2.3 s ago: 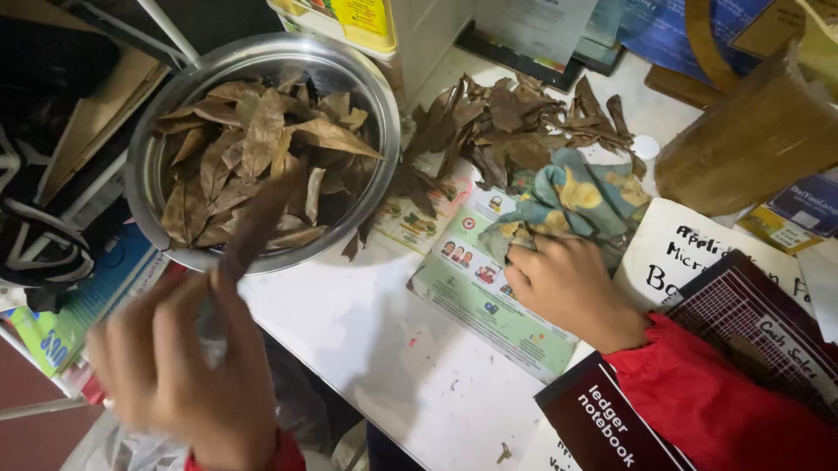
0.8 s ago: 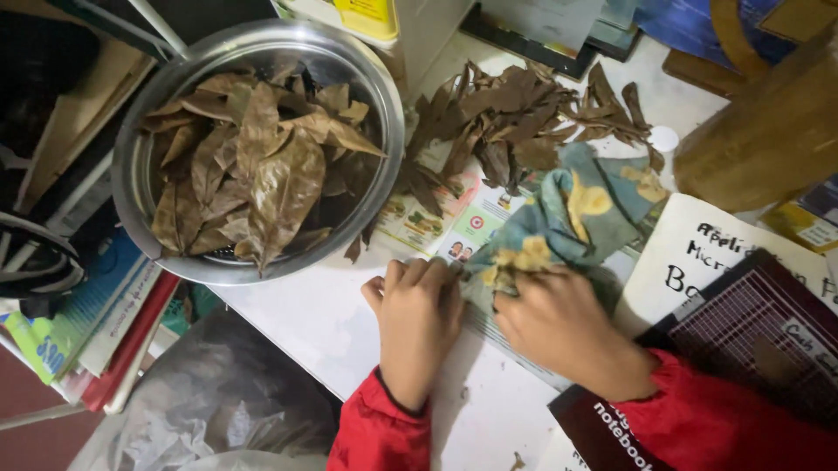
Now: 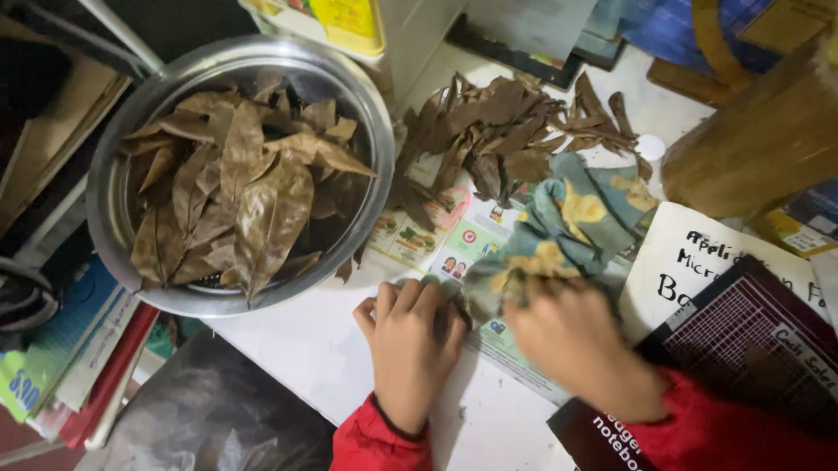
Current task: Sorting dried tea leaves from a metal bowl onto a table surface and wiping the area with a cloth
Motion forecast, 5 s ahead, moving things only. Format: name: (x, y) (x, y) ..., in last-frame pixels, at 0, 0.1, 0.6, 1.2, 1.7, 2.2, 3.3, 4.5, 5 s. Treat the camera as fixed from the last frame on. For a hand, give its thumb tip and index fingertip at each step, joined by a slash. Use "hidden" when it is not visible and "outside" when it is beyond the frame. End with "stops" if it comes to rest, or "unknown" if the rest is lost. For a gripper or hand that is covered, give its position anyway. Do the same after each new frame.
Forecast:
blue-green cloth with yellow print: (570, 229) (574, 219) (575, 243) (571, 224) (563, 237) (577, 221) (550, 254) (550, 245) (549, 248)
olive-brown pointed leaf: hidden (482, 295) (487, 268) (483, 302) (486, 296) (488, 291) hidden (476, 256) (475, 255)
left hand: (458, 311)/(440, 319) (460, 313)/(441, 312) (491, 299)/(485, 286) (497, 331)/(471, 263) (499, 329)/(465, 257) (479, 340)/(463, 312) (474, 378)/(467, 362) (475, 364)/(444, 324) (458, 358)/(445, 344)
right hand: (523, 308)/(527, 317) (541, 290)/(549, 309) (544, 352)/(547, 357) (554, 299)/(542, 307) (539, 320)/(530, 315) (553, 285)/(551, 295) (506, 352)/(497, 343) (511, 314)/(532, 336) (501, 339)/(513, 347)

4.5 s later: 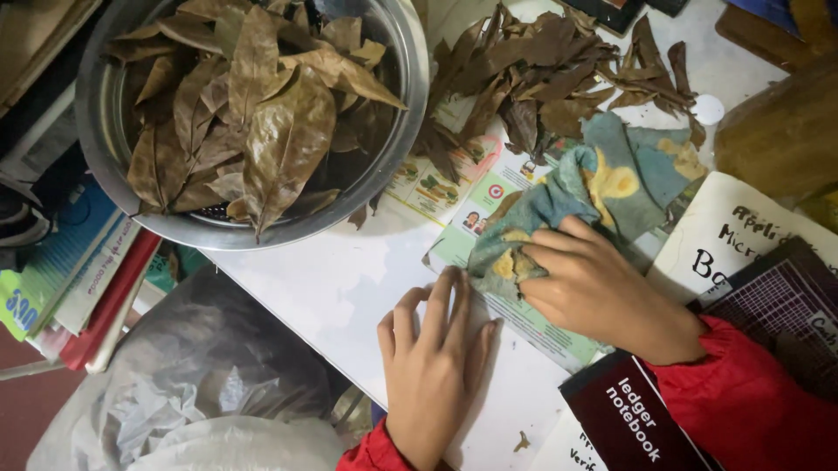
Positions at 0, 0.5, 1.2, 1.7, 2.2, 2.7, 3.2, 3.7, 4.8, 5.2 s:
blue-green cloth with yellow print: (589, 203) (585, 206) (612, 170) (608, 183) (624, 179) (632, 174) (637, 180) (632, 175) (601, 198) (583, 199)
olive-brown pointed leaf: (504, 209) (502, 209) (499, 240) (494, 242) (495, 239) (368, 174) (182, 80) stops
veined light brown leaf: hidden hidden hidden hidden hidden hidden hidden (588, 34) (466, 282) hidden
left hand: (494, 322)/(464, 278) (476, 315)/(463, 300) (476, 309)/(462, 274) (495, 315)/(465, 285) (467, 293)/(463, 285) (212, 248)/(188, 271) (596, 124)/(584, 96) (589, 76)/(617, 42) (500, 322)/(478, 289) (493, 330)/(465, 303)
right hand: (536, 274)/(556, 299) (520, 299)/(532, 309) (570, 229)/(583, 255) (544, 237)/(561, 262) (555, 238)/(563, 250) (566, 232)/(571, 258) (554, 245)/(561, 251) (554, 244)/(561, 250) (536, 271)/(555, 289) (520, 292)/(527, 300)

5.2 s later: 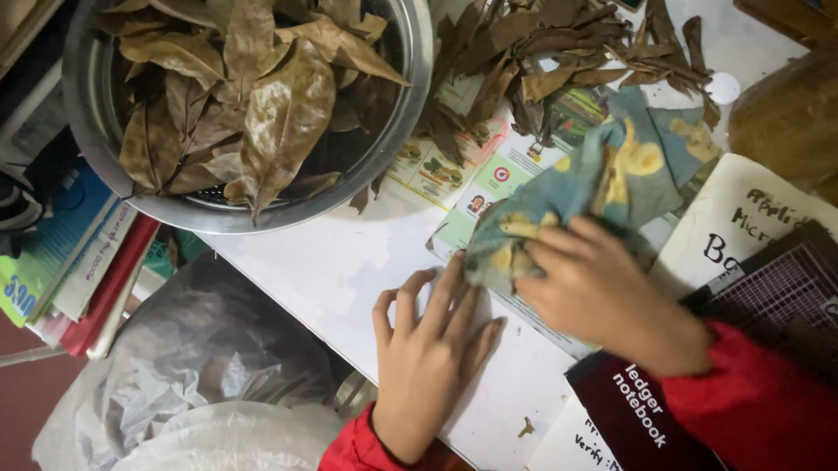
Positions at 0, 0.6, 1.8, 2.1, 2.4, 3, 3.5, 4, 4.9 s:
blue-green cloth with yellow print: (596, 183) (594, 184) (596, 187) (632, 151) (636, 159) (598, 186) (585, 191) (603, 173) (621, 173)
veined light brown leaf: hidden hidden hidden (504, 225) (506, 225) (490, 205) (491, 220) (493, 235) (307, 200)
left hand: (501, 316)/(472, 289) (499, 320)/(472, 290) (480, 288)/(470, 294) (472, 277)/(469, 267) (458, 275)/(454, 267) (452, 284)/(446, 262) (440, 290)/(440, 274) (446, 282)/(438, 274) (239, 319)/(232, 358)
right hand: (528, 278)/(535, 286) (539, 270)/(530, 263) (523, 287)/(524, 289) (586, 222)/(588, 244) (582, 225)/(591, 246) (517, 272)/(536, 294) (538, 258)/(557, 297) (572, 247)/(565, 241) (544, 242)/(553, 254)

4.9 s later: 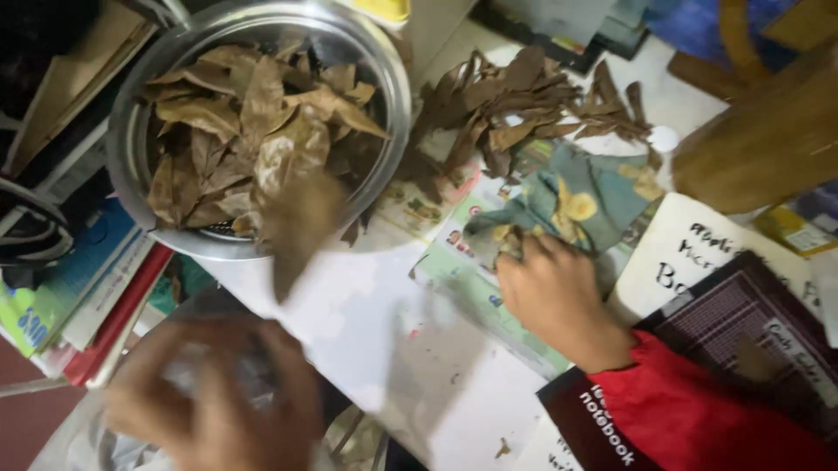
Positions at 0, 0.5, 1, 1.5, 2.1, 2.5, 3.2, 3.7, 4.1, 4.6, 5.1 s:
blue-green cloth with yellow print: (570, 207) (575, 201) (576, 199) (578, 197) (582, 199) (584, 197) (585, 199) (599, 193) (595, 207) (615, 186) (580, 222)
veined light brown leaf: (301, 229) (290, 177) stops
dark brown oval leaf: hidden hidden hidden hidden hidden hidden hidden (504, 196) (501, 241) (493, 235) (501, 250)
left hand: (241, 316)/(234, 349) (409, 146)/(399, 155) (501, 173)/(505, 155) (507, 174)/(515, 150) (502, 181)/(504, 152) (492, 175)/(502, 152) (482, 163)/(481, 160) (482, 253)/(499, 243) (482, 304)/(490, 299) (466, 292)/(472, 280) (491, 316)/(484, 320)
right hand: (509, 267)/(518, 278) (518, 269)/(517, 275) (501, 259)/(510, 265) (507, 255)/(516, 268) (506, 258)/(519, 269) (509, 258)/(521, 274) (507, 265)/(518, 269) (538, 245)/(544, 249) (621, 213)/(642, 245) (610, 220)/(612, 229) (543, 308)/(542, 319)

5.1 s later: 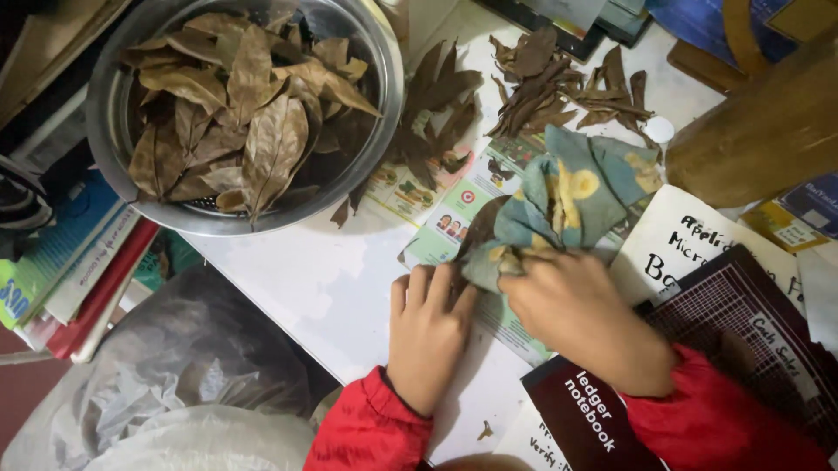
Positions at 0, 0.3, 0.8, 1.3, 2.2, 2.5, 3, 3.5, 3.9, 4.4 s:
blue-green cloth with yellow print: (563, 203) (564, 198) (568, 179) (568, 183) (565, 206) (588, 175) (572, 220) (569, 192) (551, 202) (559, 179)
dark brown oval leaf: (482, 229) (484, 229) (476, 240) (472, 230) (482, 232) (488, 235) (473, 237) (471, 269) (464, 261) (470, 274)
left hand: (470, 295)/(463, 299) (465, 298)/(466, 290) (462, 298)/(475, 260) (466, 297)/(476, 262) (470, 303)/(472, 279) (468, 301)/(480, 266) (474, 260)/(458, 241) (465, 284)/(453, 222) (457, 294)/(445, 217) (465, 283)/(444, 221)
right hand: (524, 289)/(522, 300) (540, 288)/(546, 310) (541, 250)/(538, 267) (527, 259)/(524, 273) (527, 300)/(528, 313) (550, 240)/(542, 251) (525, 335)/(524, 352) (530, 271)/(521, 278) (521, 292)/(511, 301) (505, 231)/(505, 240)

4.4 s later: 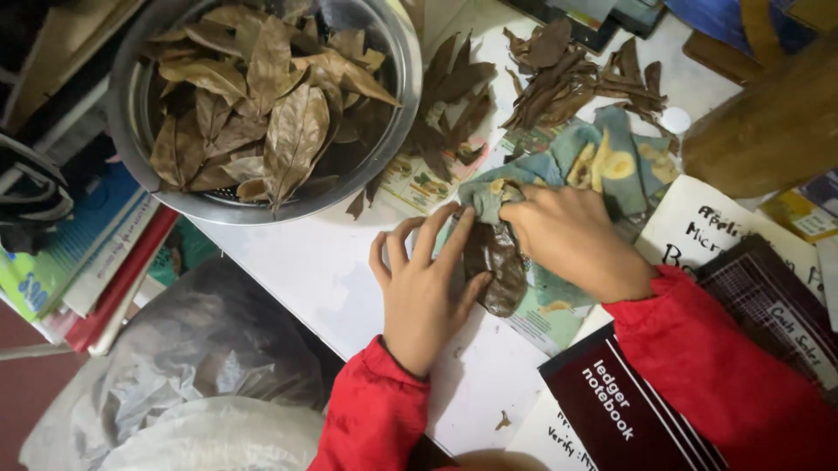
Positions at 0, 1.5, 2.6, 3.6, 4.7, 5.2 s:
blue-green cloth with yellow print: (583, 173) (611, 176) (564, 215) (563, 212) (589, 187) (598, 190)
dark brown oval leaf: (495, 266) (485, 233) (481, 244) (483, 236) (497, 269) (505, 264)
left hand: (489, 274)/(471, 212) (473, 260)/(484, 271) (489, 327)/(472, 238) (503, 334)/(471, 231) (508, 331)/(498, 279) (515, 329)/(498, 248)
right hand: (528, 225)/(527, 233) (553, 201)/(568, 222) (546, 311)/(538, 328) (545, 296)/(516, 278) (554, 260)/(541, 269) (595, 269)/(588, 282)

